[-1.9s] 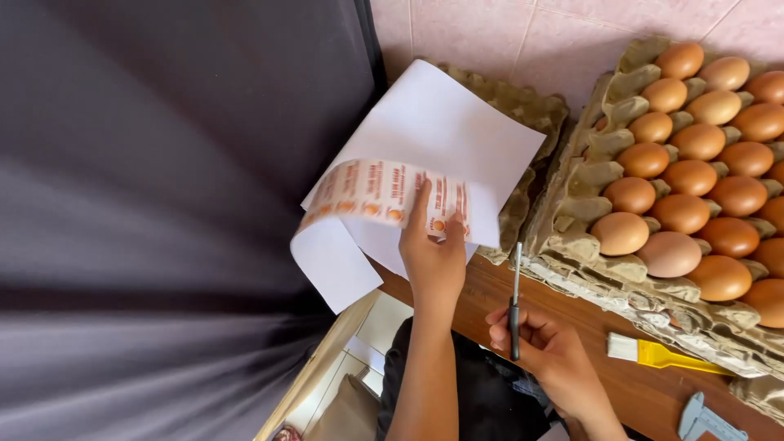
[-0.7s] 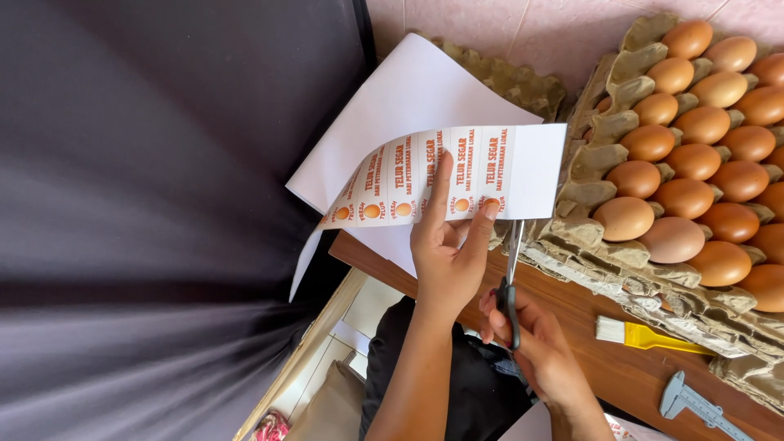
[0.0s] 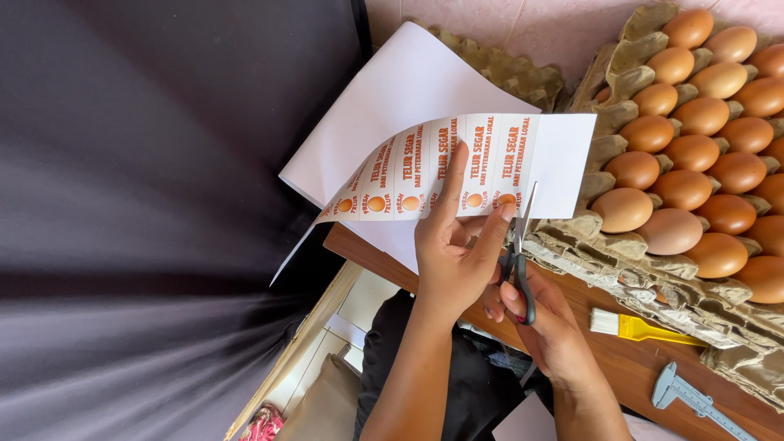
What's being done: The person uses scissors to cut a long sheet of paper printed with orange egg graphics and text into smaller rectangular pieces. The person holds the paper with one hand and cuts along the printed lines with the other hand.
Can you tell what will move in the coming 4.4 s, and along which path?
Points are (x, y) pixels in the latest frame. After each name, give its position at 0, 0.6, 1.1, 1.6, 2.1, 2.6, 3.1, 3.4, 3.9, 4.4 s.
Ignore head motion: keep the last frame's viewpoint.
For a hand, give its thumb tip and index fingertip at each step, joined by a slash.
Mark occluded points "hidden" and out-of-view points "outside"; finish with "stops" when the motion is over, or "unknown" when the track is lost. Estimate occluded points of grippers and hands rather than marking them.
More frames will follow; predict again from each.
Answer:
right hand: (507, 288)/(486, 279) (508, 285)/(492, 284) (509, 285)/(493, 287) (510, 282)/(496, 286) (508, 282)/(495, 283) (508, 281)/(499, 286) (507, 282)/(500, 289) (507, 282)/(502, 291) (505, 283)/(499, 290) (506, 286)/(491, 275)

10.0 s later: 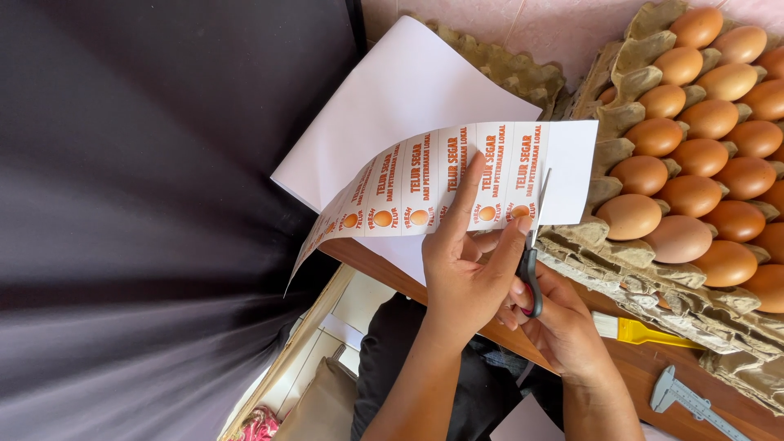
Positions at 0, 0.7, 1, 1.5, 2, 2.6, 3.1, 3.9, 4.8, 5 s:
long paper strip printed with orange egg labels: (430, 179) (423, 181) (415, 183) (414, 186) (406, 187) (406, 187) (411, 185) (423, 187) (430, 188) (430, 189)
black-handled scissors: (529, 245) (522, 247) (517, 251) (518, 253) (511, 252) (509, 253) (510, 253) (521, 250) (530, 246) (529, 246)
left hand: (522, 223)/(479, 161) (513, 216)/(472, 163) (496, 207)/(461, 161) (493, 208)/(468, 172) (474, 197)/(443, 171) (473, 194)/(433, 164) (475, 196)/(441, 165) (496, 203)/(458, 168) (505, 206)/(466, 169) (505, 204)/(467, 170)
right hand: (513, 286)/(520, 299) (507, 287)/(502, 297) (496, 290)/(483, 272) (495, 290)/(485, 275) (490, 288)/(485, 285) (487, 290)/(481, 283) (485, 289)/(480, 283) (503, 288)/(498, 302) (514, 284)/(500, 286) (513, 283)/(504, 287)

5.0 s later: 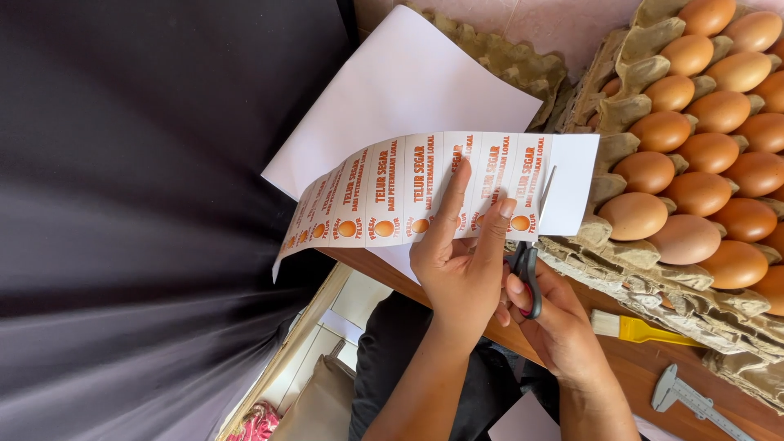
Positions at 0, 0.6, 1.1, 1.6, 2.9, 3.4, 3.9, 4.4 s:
right hand: (512, 284)/(502, 288) (510, 283)/(500, 287) (511, 283)/(508, 294) (511, 283)/(505, 293) (509, 285)/(507, 293) (509, 284)/(509, 292) (508, 286)/(503, 292) (506, 285)/(498, 260)

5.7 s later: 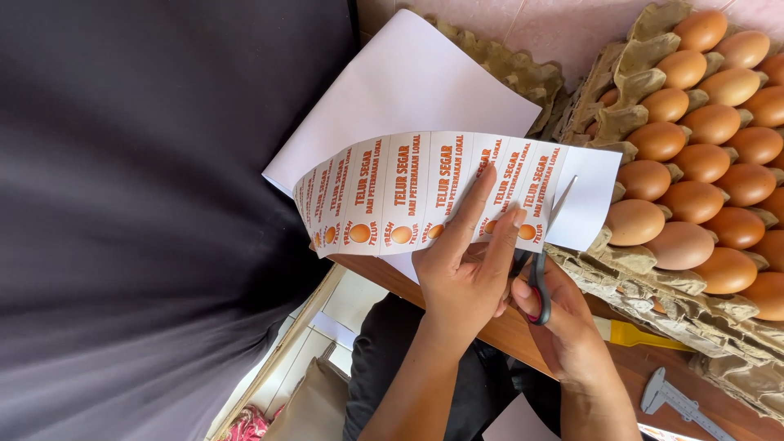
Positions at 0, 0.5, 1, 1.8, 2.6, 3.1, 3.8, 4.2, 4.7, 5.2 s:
black-handled scissors: (539, 249) (538, 247) (546, 241) (559, 230) (568, 230) stops
left hand: (512, 210)/(487, 177) (511, 216)/(481, 176) (514, 216)/(491, 182) (517, 222)/(497, 183) (531, 225)/(502, 185) stops
right hand: (517, 286)/(506, 283) (520, 284)/(499, 281) (523, 280)/(520, 286) (535, 269)/(508, 231) (542, 268)/(514, 232) (541, 272)/(515, 239) (540, 272)/(514, 247) (539, 271)/(512, 242) (538, 269)/(508, 252) (537, 270)/(508, 252)

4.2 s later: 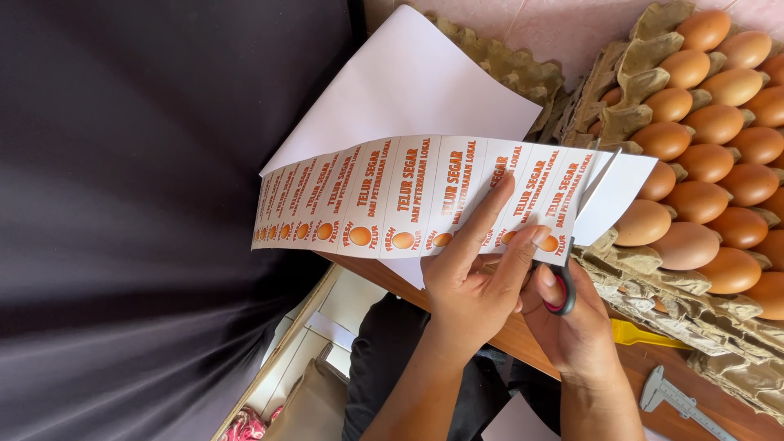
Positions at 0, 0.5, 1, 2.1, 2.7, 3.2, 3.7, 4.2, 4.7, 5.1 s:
right hand: (542, 271)/(513, 241) (541, 269)/(510, 251) (539, 270)/(509, 252) (536, 271)/(510, 261) (537, 269)/(505, 255) (537, 270)/(508, 255) (535, 271)/(511, 263) (533, 273)/(508, 255) (536, 273)/(506, 246) (532, 272)/(516, 268)

